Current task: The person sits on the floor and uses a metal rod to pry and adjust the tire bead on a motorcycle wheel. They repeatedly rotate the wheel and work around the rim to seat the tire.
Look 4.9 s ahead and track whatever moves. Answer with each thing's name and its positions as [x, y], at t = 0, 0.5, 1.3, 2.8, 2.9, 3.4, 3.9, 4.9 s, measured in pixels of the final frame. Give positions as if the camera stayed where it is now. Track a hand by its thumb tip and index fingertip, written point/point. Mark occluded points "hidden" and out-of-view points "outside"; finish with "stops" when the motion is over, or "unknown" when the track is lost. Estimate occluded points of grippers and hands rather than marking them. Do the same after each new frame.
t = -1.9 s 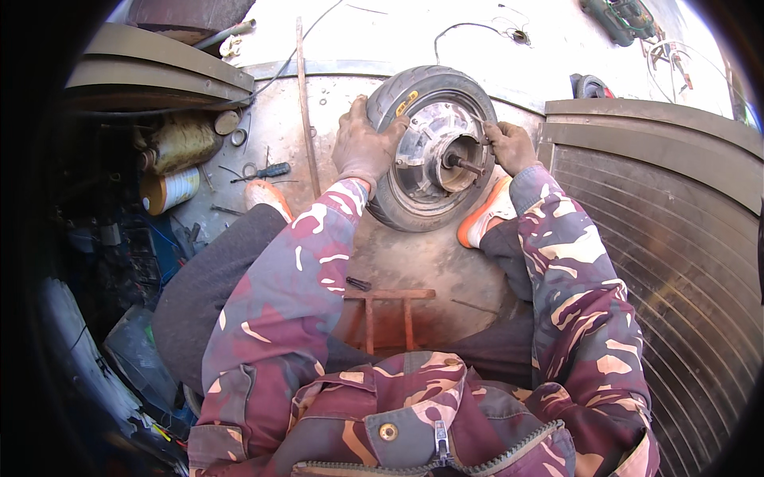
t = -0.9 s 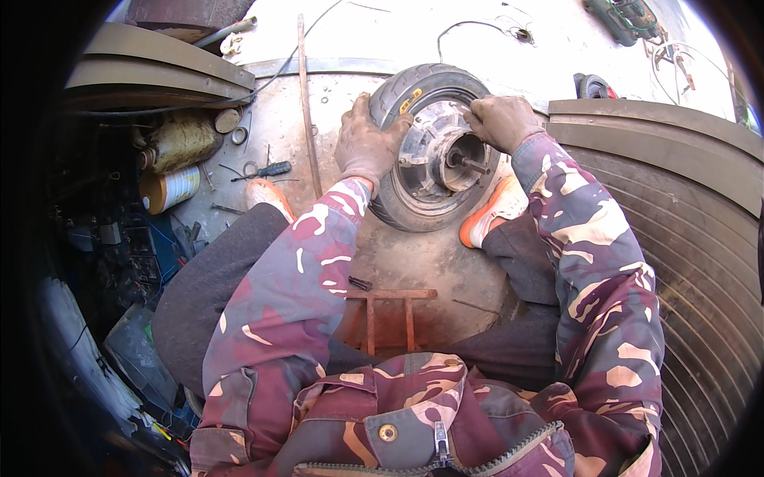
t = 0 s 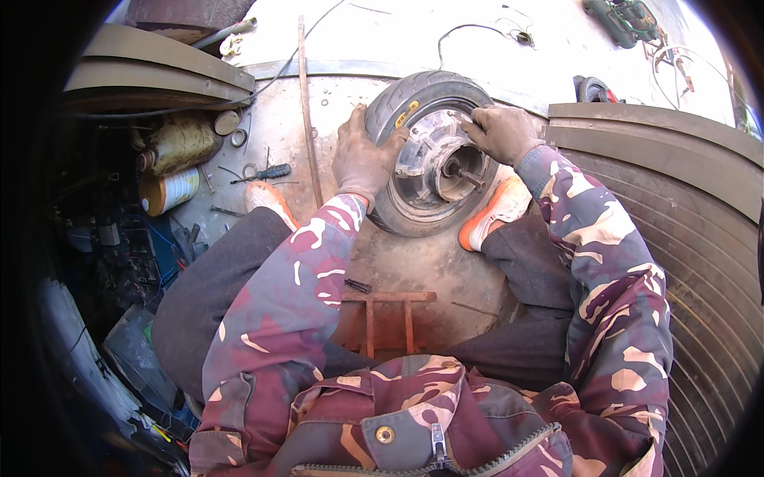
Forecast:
right hand: [462, 125]/[481, 129] [459, 133]/[484, 137] [463, 122]/[483, 136] [480, 115]/[479, 133] [482, 116]/[480, 132] [478, 119]/[477, 117] [484, 112]/[479, 125] [471, 119]/[480, 138]

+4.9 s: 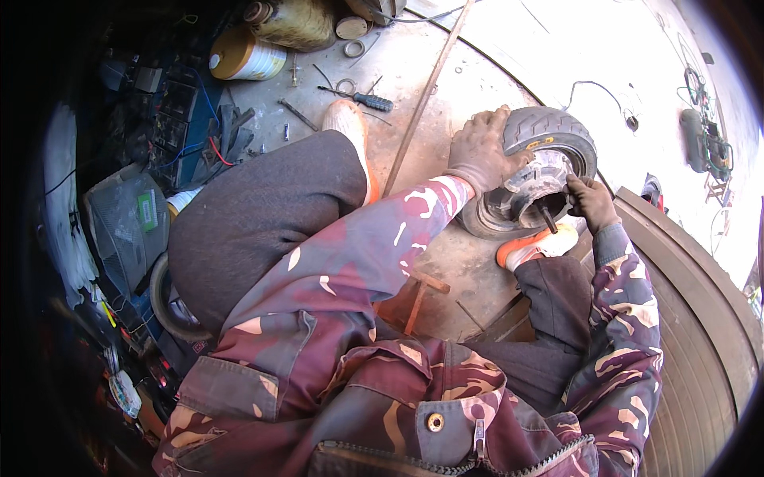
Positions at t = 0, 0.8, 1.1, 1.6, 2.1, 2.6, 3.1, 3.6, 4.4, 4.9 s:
small thin metal tool: hidden hidden hidden hidden [572, 175] [572, 176] [565, 163] [566, 163] [570, 160] [570, 208]
right hand: [570, 170]/[566, 187] [564, 175]/[582, 173] [577, 166]/[562, 192] [570, 168]/[564, 194] [564, 175]/[578, 174] [566, 178]/[570, 183] [560, 164]/[565, 162] [559, 158]/[564, 160] [562, 161]/[567, 166] [571, 205]/[569, 208]

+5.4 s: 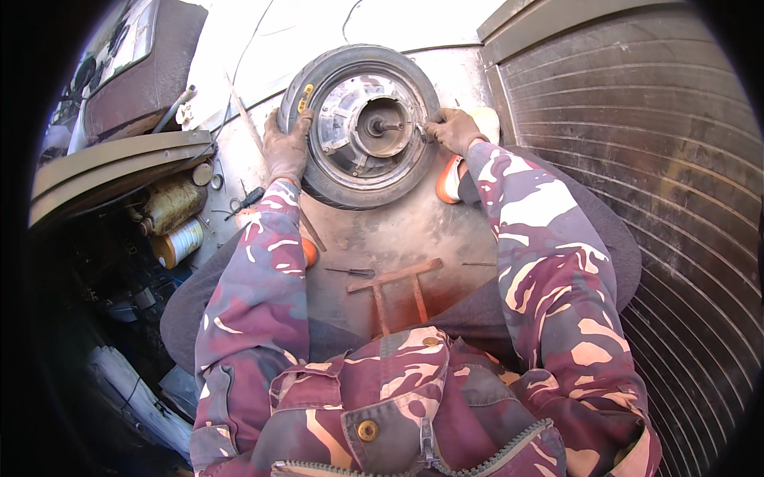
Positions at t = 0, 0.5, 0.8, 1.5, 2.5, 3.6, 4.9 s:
small thin metal tool: [421, 129] [420, 130] [421, 122] [415, 112] [412, 108] [432, 115] [423, 113]
right hand: [425, 127]/[433, 126] [422, 126]/[427, 125] [422, 116]/[427, 114] [417, 109]/[422, 106] [419, 110]/[416, 107] [444, 119]/[446, 114] [426, 117]/[430, 107]

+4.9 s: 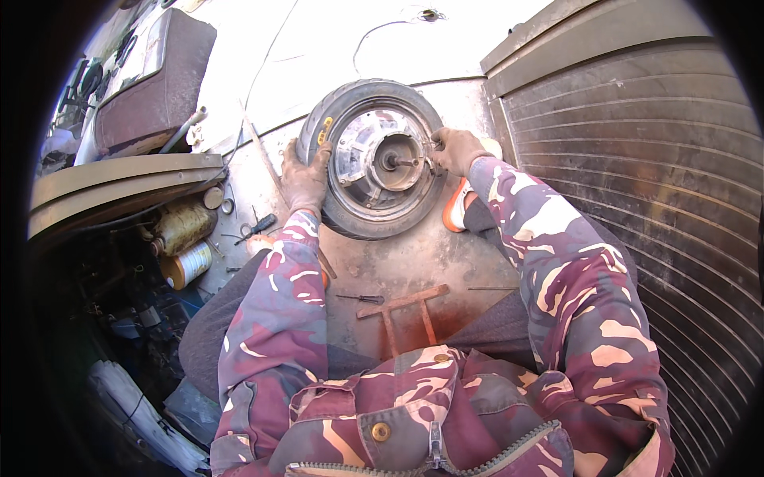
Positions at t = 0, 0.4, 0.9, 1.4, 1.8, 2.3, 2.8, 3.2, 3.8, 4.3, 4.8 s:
right hand: [434, 149]/[437, 139] [435, 141]/[441, 141] [440, 141]/[446, 134] [442, 141]/[443, 134] [438, 138]/[439, 142] [435, 147]/[439, 151] [435, 148]/[441, 150] [437, 146]/[431, 153] [435, 153]/[441, 149] [444, 142]/[434, 146] [453, 149]/[449, 144]

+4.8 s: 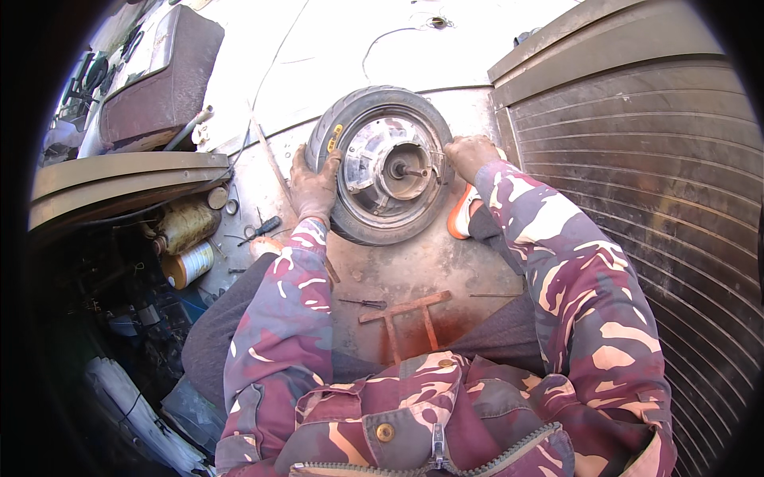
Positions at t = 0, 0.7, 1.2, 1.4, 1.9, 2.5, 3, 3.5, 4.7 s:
right hand: [459, 158]/[455, 153] [455, 158]/[453, 155] [441, 151]/[439, 156] [444, 151]/[441, 159] [445, 149]/[443, 162] [437, 163]/[451, 155] [456, 146]/[449, 159] [448, 161]/[463, 155] [448, 149]/[460, 151]

